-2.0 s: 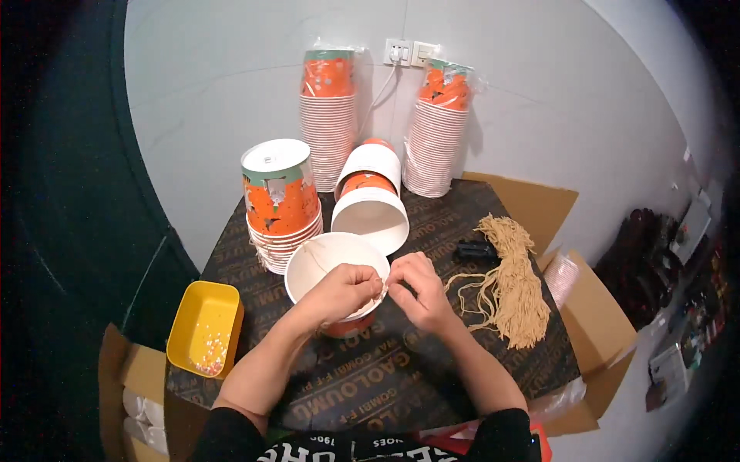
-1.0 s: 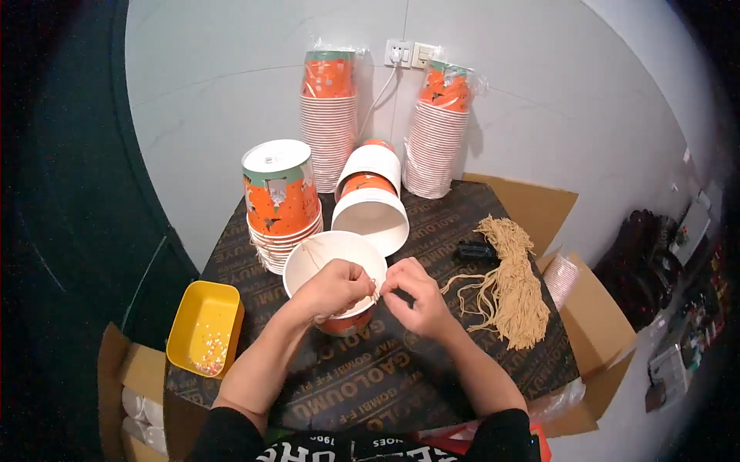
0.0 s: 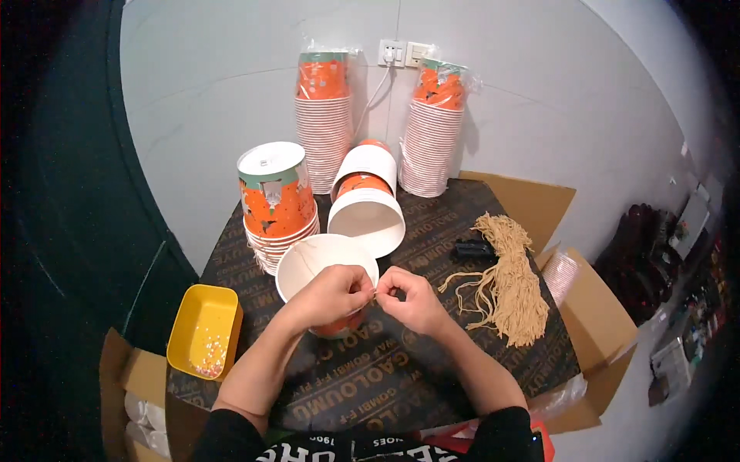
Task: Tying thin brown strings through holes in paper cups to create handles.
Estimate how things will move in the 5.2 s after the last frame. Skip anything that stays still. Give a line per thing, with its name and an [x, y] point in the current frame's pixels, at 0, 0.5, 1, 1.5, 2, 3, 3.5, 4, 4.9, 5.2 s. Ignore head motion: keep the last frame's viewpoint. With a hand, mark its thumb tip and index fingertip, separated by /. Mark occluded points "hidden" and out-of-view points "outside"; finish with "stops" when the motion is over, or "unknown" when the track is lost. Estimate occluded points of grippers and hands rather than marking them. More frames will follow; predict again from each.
left hand: [368, 296]/[364, 297] [371, 288]/[365, 284] [373, 286]/[367, 282] [372, 286]/[366, 284] [366, 277]/[359, 286] [363, 272]/[358, 281] [370, 282]/[365, 288] [368, 290]/[364, 290] [370, 299]/[364, 301] [366, 300]/[359, 303]
right hand: [379, 296]/[382, 295] [379, 289]/[380, 290] [376, 292]/[374, 288] [381, 290]/[379, 289] [376, 290]/[376, 291] [390, 293]/[393, 291] [378, 292]/[375, 288] [383, 282]/[385, 282] [380, 288]/[383, 286] [380, 290]/[382, 287]

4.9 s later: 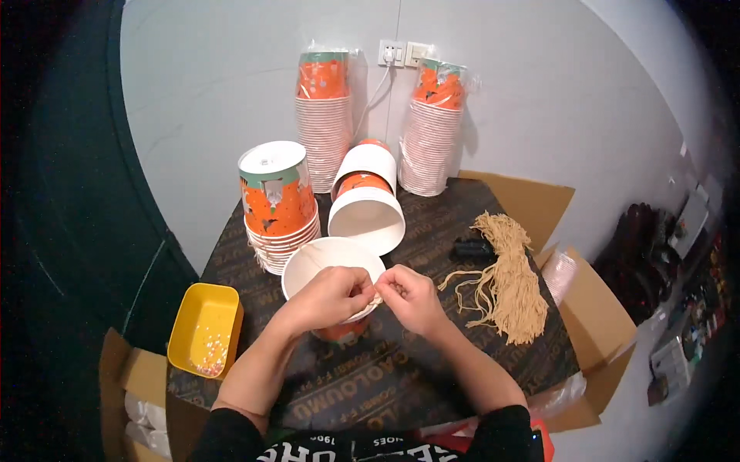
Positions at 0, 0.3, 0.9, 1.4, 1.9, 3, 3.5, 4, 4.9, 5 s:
orange printed paper cup: [334, 285] [332, 284] [332, 284] [330, 286] [328, 286] [334, 288] [334, 289] [335, 289] [342, 299] [344, 300]
thin brown string: [317, 263] [316, 260] [315, 261] [315, 266] [314, 263] [316, 262] [315, 263] [316, 265] [374, 292] [363, 292]
left hand: [370, 297]/[364, 299] [366, 298]/[360, 301] [371, 300]/[363, 302] [373, 297]/[363, 303] [369, 293]/[358, 299] [366, 297]/[362, 297] [368, 294]/[364, 293] [373, 298]/[367, 298] [366, 307]/[360, 306] [354, 287]/[350, 285]
right hand: [381, 286]/[383, 284] [381, 288]/[382, 285] [381, 293]/[381, 287] [379, 292]/[380, 286] [378, 300]/[380, 291] [377, 302]/[380, 296] [385, 293]/[381, 300] [385, 292]/[380, 298] [394, 292]/[388, 282] [387, 306]/[384, 293]

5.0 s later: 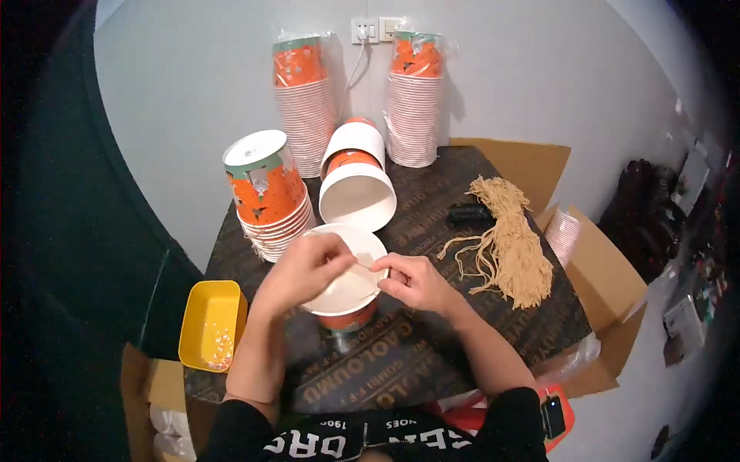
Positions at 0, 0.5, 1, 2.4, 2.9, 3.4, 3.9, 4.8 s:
orange printed paper cup: [340, 278] [343, 262] [228, 223] [262, 175] stops
orange printed paper cup: [357, 194] [357, 194] [357, 194] [360, 196] [352, 200] [347, 223] [354, 244] [344, 248]
thin brown string: [358, 268] [339, 282] [266, 299] [313, 259] [313, 259] [313, 259] hidden hidden
left hand: [347, 263]/[343, 262] [308, 271]/[296, 293] [175, 201]/[169, 215] [335, 181]/[337, 174] [329, 178]/[328, 175] [324, 207]/[318, 206] [320, 245]/[312, 253] [325, 284]/[289, 238]
right hand: [384, 279]/[379, 267] [367, 282]/[377, 273] [393, 263]/[391, 244] [391, 271]/[386, 266] [390, 270]/[387, 263] [394, 265]/[391, 261] [389, 256]/[395, 253] [379, 273]/[375, 280]

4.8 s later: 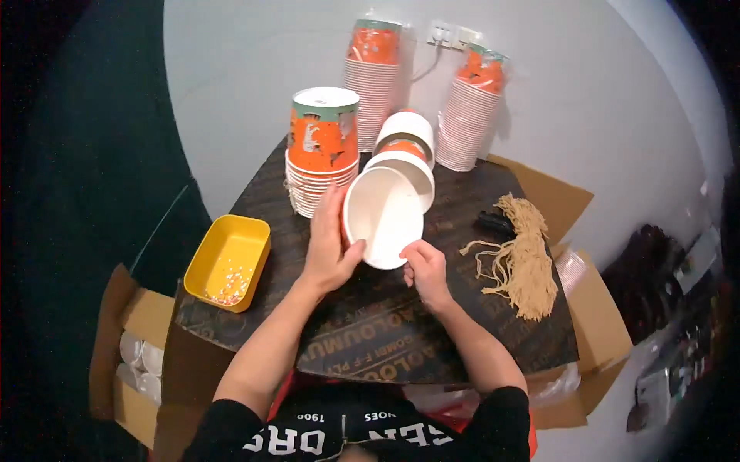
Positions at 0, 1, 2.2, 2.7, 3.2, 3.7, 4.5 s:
thin brown string: hidden [479, 263] [447, 270] [459, 268] [455, 272] stops
left hand: [359, 243]/[340, 190] [361, 247]/[355, 235] [347, 244]/[352, 231] [371, 259]/[371, 250] [396, 282]/[394, 278] [384, 272]/[385, 271] [362, 250]/[362, 242]
right hand: [407, 248]/[401, 255] [480, 240]/[480, 244] [399, 296]/[396, 291] [411, 265]/[412, 248] [403, 271]/[400, 255] [396, 276]/[394, 280] [397, 278]/[400, 283]

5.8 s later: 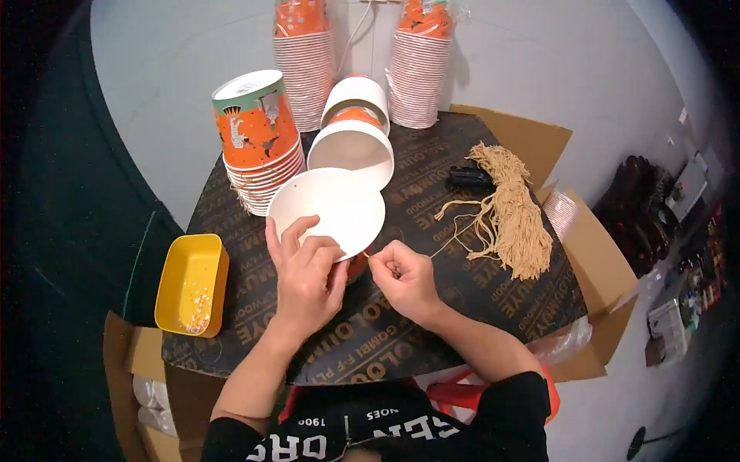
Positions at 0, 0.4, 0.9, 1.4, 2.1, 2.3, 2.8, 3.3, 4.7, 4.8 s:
orange printed paper cup: [327, 224] [332, 227] [326, 234] [312, 255] stops
left hand: [340, 261]/[337, 257] [346, 268]/[345, 262] [341, 260]/[350, 243] [353, 271]/[357, 269] [337, 255]/[345, 259] [339, 264]/[345, 263] [347, 278]/[354, 266] [350, 281]/[350, 280] [355, 283]/[358, 277] [350, 277]/[351, 271]
right hand: [370, 259]/[379, 267] [373, 258]/[380, 264] [373, 264]/[381, 266] [373, 274]/[377, 274] [371, 278]/[377, 277] [371, 279]/[378, 280] [368, 279]/[377, 281] [367, 281]/[372, 280] [373, 279]/[377, 275] [373, 278]/[380, 278]

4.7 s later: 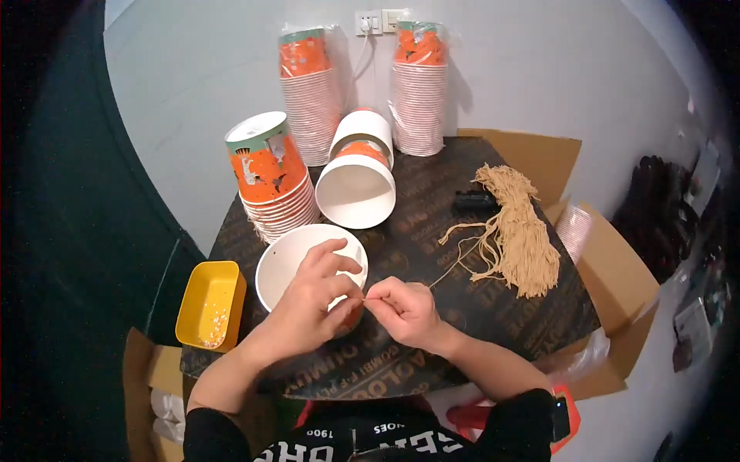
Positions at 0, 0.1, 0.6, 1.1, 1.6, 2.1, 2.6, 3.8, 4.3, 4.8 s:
orange printed paper cup: [313, 277] [313, 277] [314, 278] [314, 279] [314, 281] [311, 290] [305, 288] [293, 275] [291, 267] [303, 257]
thin brown string: [441, 277] [441, 278] [440, 280] [438, 281] [438, 281] [434, 285] [426, 283] [436, 266] [434, 263] [363, 242]
left hand: [352, 303]/[353, 297] [347, 297]/[347, 292] [335, 286]/[338, 284] [336, 289]/[339, 285] [341, 300]/[349, 290] [348, 307]/[352, 306] [335, 301]/[334, 301] [341, 274]/[341, 276] [344, 258]/[340, 260] [359, 252]/[354, 254]
right hand: [369, 299]/[373, 296] [369, 299]/[375, 299] [371, 303]/[378, 303] [369, 302]/[375, 302] [368, 302]/[372, 301] [366, 303]/[370, 302] [361, 307]/[363, 303] [351, 254]/[350, 254] [359, 253]/[348, 237] [365, 255]/[366, 256]

